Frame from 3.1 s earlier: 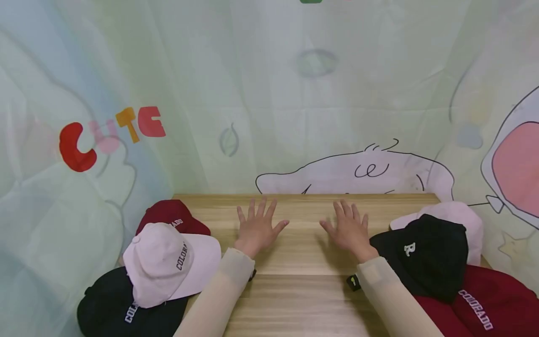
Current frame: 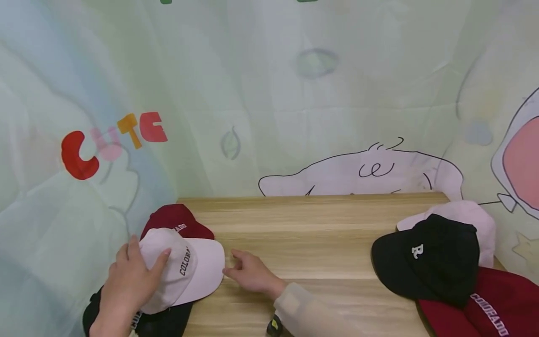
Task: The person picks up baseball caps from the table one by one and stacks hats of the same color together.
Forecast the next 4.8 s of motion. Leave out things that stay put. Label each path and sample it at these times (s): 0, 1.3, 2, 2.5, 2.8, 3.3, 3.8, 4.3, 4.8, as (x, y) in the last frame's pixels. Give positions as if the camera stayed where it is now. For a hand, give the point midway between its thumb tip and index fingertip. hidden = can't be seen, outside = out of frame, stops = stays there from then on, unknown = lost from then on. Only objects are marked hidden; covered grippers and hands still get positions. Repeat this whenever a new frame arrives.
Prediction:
pale pink COLORADO cap: (178, 268) (185, 259) (214, 247) (233, 246) (245, 250) (256, 258) stops
left hand: (143, 243) (155, 226) (192, 211) (216, 209) (230, 211) (247, 217) (250, 211) (254, 205) (257, 206)
right hand: (219, 258) (217, 255) (242, 245) (257, 236) (257, 228) (257, 215) (260, 220) (265, 224) (265, 227)

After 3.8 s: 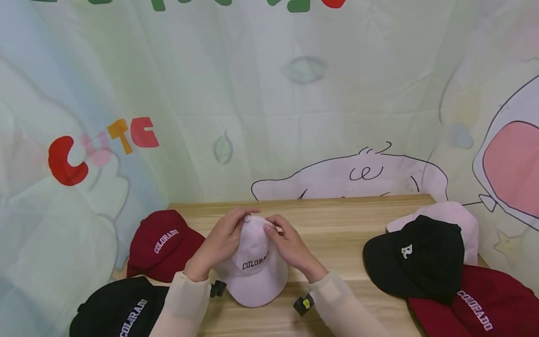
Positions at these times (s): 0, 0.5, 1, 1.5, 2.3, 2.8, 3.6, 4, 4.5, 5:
left hand: (244, 215) (248, 209) (251, 210) (247, 208) (252, 215) (268, 216) (326, 237) (340, 237) (349, 244) (358, 251)
right hand: (254, 224) (259, 227) (259, 231) (257, 230) (263, 233) (281, 228) (354, 217) (391, 215) (421, 223) (428, 225)

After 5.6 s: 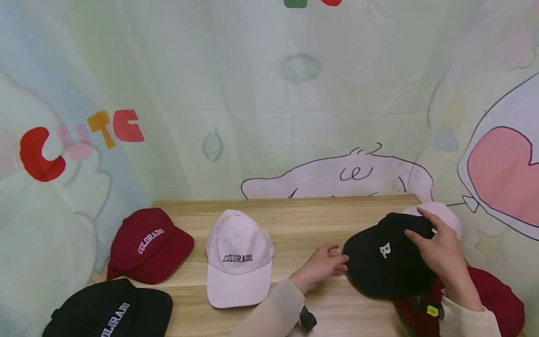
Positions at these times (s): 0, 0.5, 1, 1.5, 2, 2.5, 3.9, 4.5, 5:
black cap with letter R: (391, 255) (369, 259) (351, 261) (331, 263) (316, 260) (310, 260) (296, 255) (289, 254) (288, 252)
left hand: (333, 250) (320, 255) (304, 276) (292, 294) (283, 299) (285, 292) stops
right hand: (401, 216) (375, 211) (345, 207) (316, 209) (298, 210) (292, 211) (276, 208) (269, 207) (274, 206)

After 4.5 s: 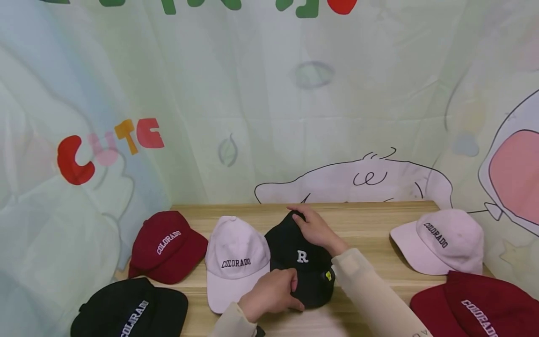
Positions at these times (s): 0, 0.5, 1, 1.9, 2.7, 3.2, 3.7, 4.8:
pale pink COLORADO cap: (441, 242) (441, 242) (441, 242) (441, 242) (437, 236) (436, 234) (434, 232) (421, 220)
left hand: (288, 297) (292, 296) (321, 285) (350, 244) (375, 238) unknown
right hand: (280, 210) (285, 210) (331, 208) (414, 212) (439, 215) (439, 214) (439, 211) (404, 188)

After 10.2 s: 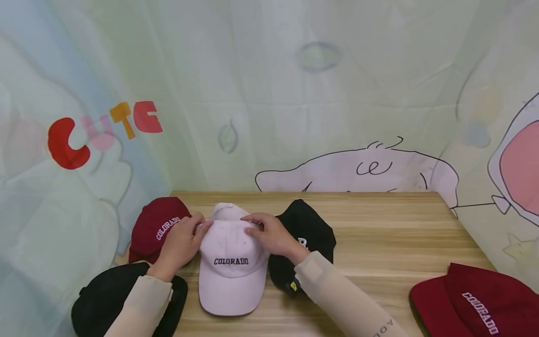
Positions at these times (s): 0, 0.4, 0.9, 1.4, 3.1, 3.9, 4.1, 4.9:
black COLORADO cap: (114, 296) (114, 296) (114, 296) (114, 296) (142, 296) (153, 273) (158, 267) (220, 219)
left hand: (201, 226) (201, 227) (203, 224) (190, 236) (99, 281) (105, 234) (115, 224) (196, 192)
right hand: (234, 225) (237, 227) (244, 226) (236, 241) (170, 323) (186, 298) (190, 292) (240, 243)

